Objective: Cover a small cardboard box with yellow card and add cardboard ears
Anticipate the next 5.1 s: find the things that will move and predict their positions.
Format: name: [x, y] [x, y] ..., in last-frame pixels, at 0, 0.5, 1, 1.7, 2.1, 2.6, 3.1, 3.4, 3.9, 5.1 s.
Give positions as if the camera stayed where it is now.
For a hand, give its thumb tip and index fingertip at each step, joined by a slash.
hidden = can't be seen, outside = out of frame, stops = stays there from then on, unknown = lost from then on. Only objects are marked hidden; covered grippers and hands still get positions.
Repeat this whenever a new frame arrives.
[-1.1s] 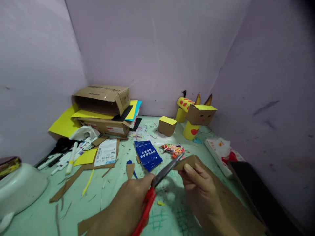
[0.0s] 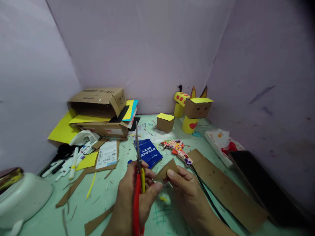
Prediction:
red and yellow handled scissors: [139, 173] [136, 169] [137, 168] [138, 169] [132, 165] [131, 167] [119, 162] [134, 170] [135, 170] [111, 168]
pair of pointed cardboard ear pieces: [166, 172] [161, 173] [161, 175] [165, 171] [165, 168] [153, 182] [156, 175] [153, 183] [152, 186] [161, 174]
left hand: [157, 179]/[146, 167] [155, 179]/[142, 163] [157, 180]/[142, 164] [156, 173]/[144, 164] [154, 174]/[140, 161] [145, 179]/[140, 163] [139, 165]/[129, 158] [152, 177]/[142, 164] [151, 180]/[144, 165] [123, 166]/[121, 160]
right hand: [168, 171]/[165, 173] [161, 177]/[159, 183] [163, 172]/[161, 184] [168, 165]/[164, 175] [170, 164]/[164, 171] [154, 186]/[156, 181] [157, 179]/[163, 178] [154, 187]/[160, 186] [153, 186]/[154, 186] [160, 176]/[162, 176]

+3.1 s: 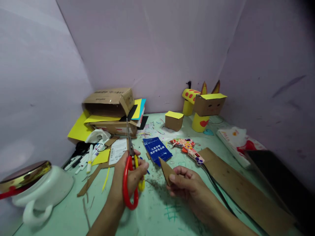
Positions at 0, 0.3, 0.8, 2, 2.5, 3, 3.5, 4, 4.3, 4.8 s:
red and yellow handled scissors: [131, 159] [145, 166] [146, 166] [124, 164] [153, 178] [150, 176] [142, 169] [144, 169] [145, 169] [148, 171]
pair of pointed cardboard ear pieces: [167, 172] [164, 179] [164, 182] [172, 171] [175, 169] [170, 173] [163, 173] [167, 176] stops
left hand: [150, 161]/[140, 155] [163, 173]/[153, 161] [162, 176]/[154, 162] [135, 162]/[132, 156] [159, 177]/[160, 169] [168, 180]/[157, 167] [163, 176]/[150, 162] [166, 179]/[153, 164] [168, 178]/[152, 162] [170, 180]/[155, 163]
right hand: [168, 175]/[174, 175] [165, 183]/[171, 183] [165, 182]/[165, 183] [171, 173]/[173, 173] [174, 170]/[173, 171] [168, 177]/[170, 177] [172, 180]/[161, 173] [173, 174]/[163, 174] [172, 177]/[165, 174] [170, 184]/[168, 177]

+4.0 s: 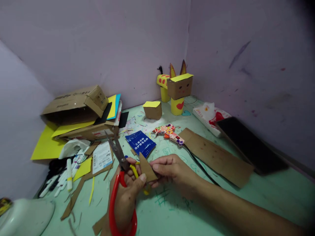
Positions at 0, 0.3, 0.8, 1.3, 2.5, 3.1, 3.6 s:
red and yellow handled scissors: [124, 170] [124, 171] [128, 171] [126, 170] [135, 177] [130, 179] [132, 177]
pair of pointed cardboard ear pieces: [147, 170] [146, 168] [147, 168] [149, 177] [162, 149] [150, 169] [150, 171]
left hand: [146, 173]/[134, 161] [147, 172]/[133, 159] [150, 173]/[136, 160] [149, 172]/[135, 161] [140, 173]/[139, 159] [146, 174]/[141, 169] [148, 176]/[142, 169]
right hand: [150, 167]/[143, 169] [150, 170]/[146, 168] [152, 176]/[150, 170] [155, 169]/[151, 175] [161, 150]/[162, 148] [150, 174]/[151, 172] [149, 170]/[153, 178]

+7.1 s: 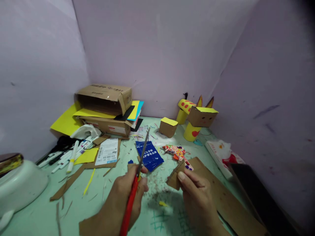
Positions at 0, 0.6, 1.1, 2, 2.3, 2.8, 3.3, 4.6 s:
red and yellow handled scissors: [137, 177] [155, 192] [155, 196] [146, 188] [127, 171] [143, 179] [138, 173] [137, 170]
pair of pointed cardboard ear pieces: [176, 176] [175, 179] [176, 181] [174, 178] [167, 184] [159, 197] [158, 193] [164, 182]
left hand: [147, 177]/[148, 173] [150, 201]/[157, 176] [147, 204]/[157, 185] [153, 186]/[154, 190] [144, 171]/[137, 162] [158, 190]/[150, 170] [156, 189]/[147, 168] [160, 183]/[142, 165]
right hand: [177, 174]/[169, 173] [175, 178]/[172, 189] [176, 180]/[174, 193] [176, 175]/[168, 183] [166, 181]/[161, 188] [155, 204]/[158, 221] [156, 195]/[157, 199] [163, 186]/[165, 182]

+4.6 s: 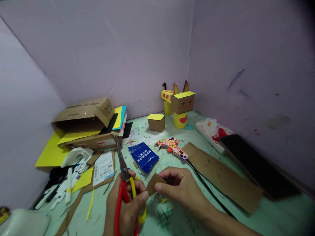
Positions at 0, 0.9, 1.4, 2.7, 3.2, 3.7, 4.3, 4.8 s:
red and yellow handled scissors: [125, 182] [128, 188] [146, 189] [118, 182] [144, 188] [142, 195] stops
pair of pointed cardboard ear pieces: [155, 184] [158, 181] [161, 177] [162, 169] [170, 161] [172, 162] stops
left hand: [149, 187]/[132, 174] [140, 183]/[137, 177] [145, 198]/[149, 177] [133, 177]/[131, 174] [150, 189]/[148, 173] [150, 202]/[152, 179] [146, 201]/[152, 180] [145, 201]/[151, 180]
right hand: [153, 188]/[157, 183] [159, 181]/[160, 178] [163, 181]/[157, 182] [164, 166]/[166, 161] [172, 159]/[174, 155] [173, 163]/[173, 158] [173, 165]/[173, 161] [174, 166]/[173, 162]

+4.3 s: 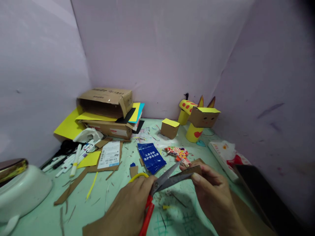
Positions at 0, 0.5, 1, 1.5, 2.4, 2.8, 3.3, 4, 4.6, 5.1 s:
red and yellow handled scissors: [153, 190] [154, 190] [153, 190] [152, 191] [154, 197] [143, 183] [123, 172] [121, 175] stops
pair of pointed cardboard ear pieces: [190, 172] [191, 173] [191, 173] [191, 172] [190, 171] [187, 170] [181, 170] [158, 195] [161, 178] [160, 178]
left hand: [153, 199]/[160, 181] [152, 199]/[159, 181] [147, 197]/[159, 181] [142, 198]/[156, 184] [142, 211]/[157, 199] [143, 187]/[146, 191] [129, 172]/[124, 161] [155, 181]/[150, 185] [162, 182]/[157, 186] [159, 180]/[151, 181]
right hand: [192, 174]/[191, 169] [193, 174]/[192, 170] [194, 175]/[191, 169] [194, 175]/[192, 168] [194, 172]/[196, 165] [191, 170]/[192, 165] [184, 168]/[184, 165] [161, 192]/[162, 196] [162, 182]/[161, 194] [164, 180]/[163, 183]

